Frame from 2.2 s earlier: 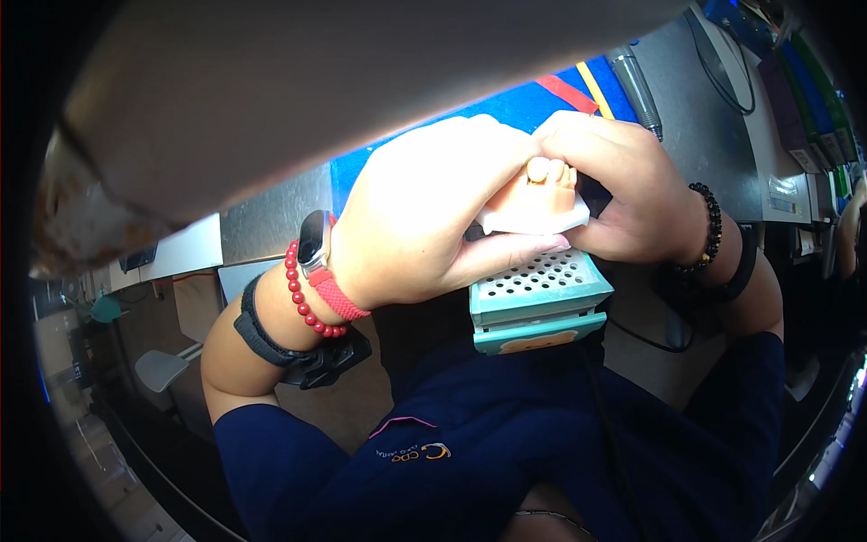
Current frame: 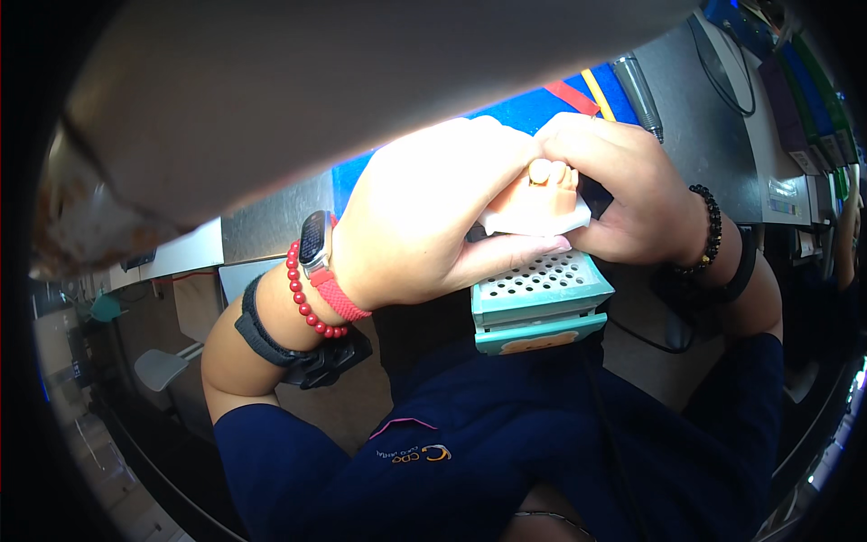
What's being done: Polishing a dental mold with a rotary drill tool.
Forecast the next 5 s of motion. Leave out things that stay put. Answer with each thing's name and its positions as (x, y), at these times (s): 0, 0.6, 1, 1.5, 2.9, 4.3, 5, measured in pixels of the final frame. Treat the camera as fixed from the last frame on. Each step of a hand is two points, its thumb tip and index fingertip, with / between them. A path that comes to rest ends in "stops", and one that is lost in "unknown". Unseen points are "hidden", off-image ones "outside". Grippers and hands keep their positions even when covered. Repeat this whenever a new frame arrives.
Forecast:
left hand: (549, 257)/(547, 159) (521, 240)/(532, 158) (509, 227)/(536, 148) (512, 226)/(539, 150) (511, 228)/(536, 151) stops

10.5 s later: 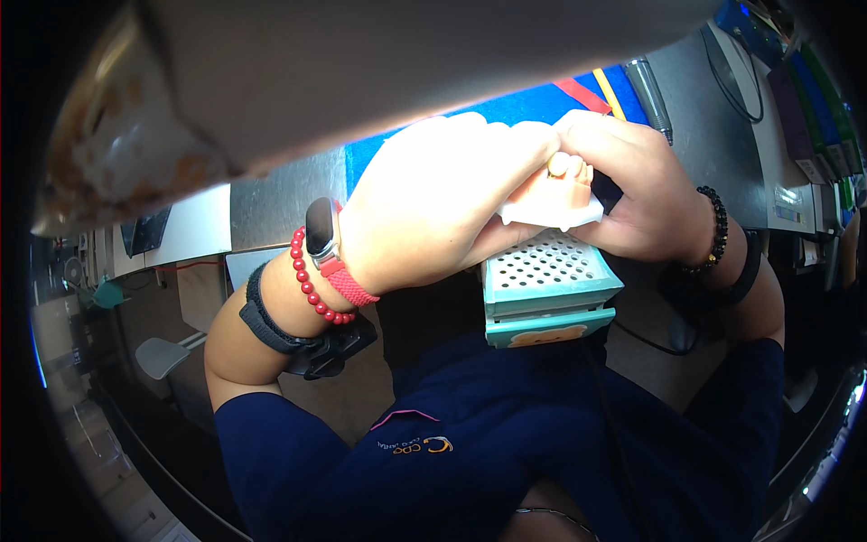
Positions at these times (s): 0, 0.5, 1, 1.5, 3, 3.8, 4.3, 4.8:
dental mold with white base: (557, 194) (557, 194) (552, 193) (548, 190) (555, 120) (529, 105) (540, 120) hidden
right hand: (547, 215)/(557, 166) (548, 214)/(560, 168) (548, 211)/(557, 162) (555, 212)/(554, 161) (570, 138)/(566, 95) (546, 135)/(547, 88) (543, 144)/(544, 101) (563, 139)/(565, 77)

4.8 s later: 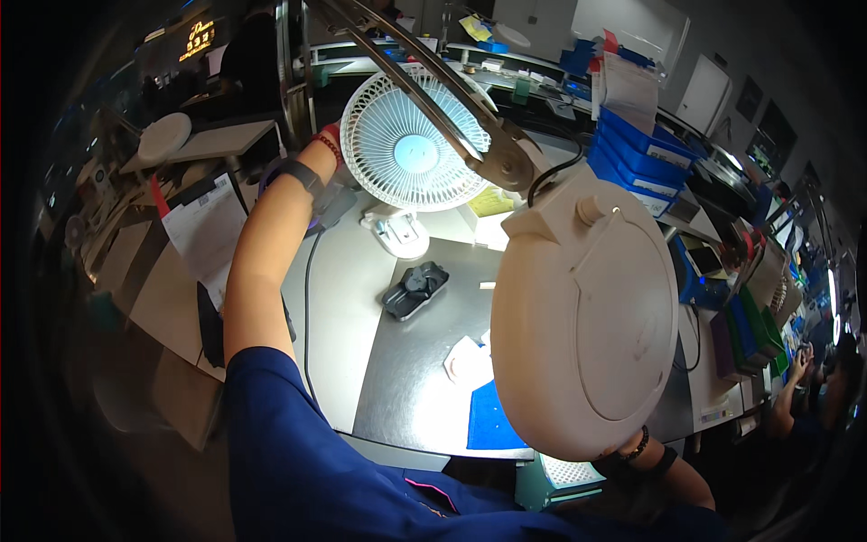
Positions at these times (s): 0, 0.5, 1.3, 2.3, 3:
left hand: (383, 127)/(393, 124) (386, 112)/(396, 114) (387, 108)/(391, 113) (300, 194)/(284, 138) (295, 209)/(301, 150)
right hand: (580, 411)/(589, 379) (586, 405)/(594, 373) (584, 394)/(595, 375) (583, 392)/(594, 380) (586, 405)/(600, 389)

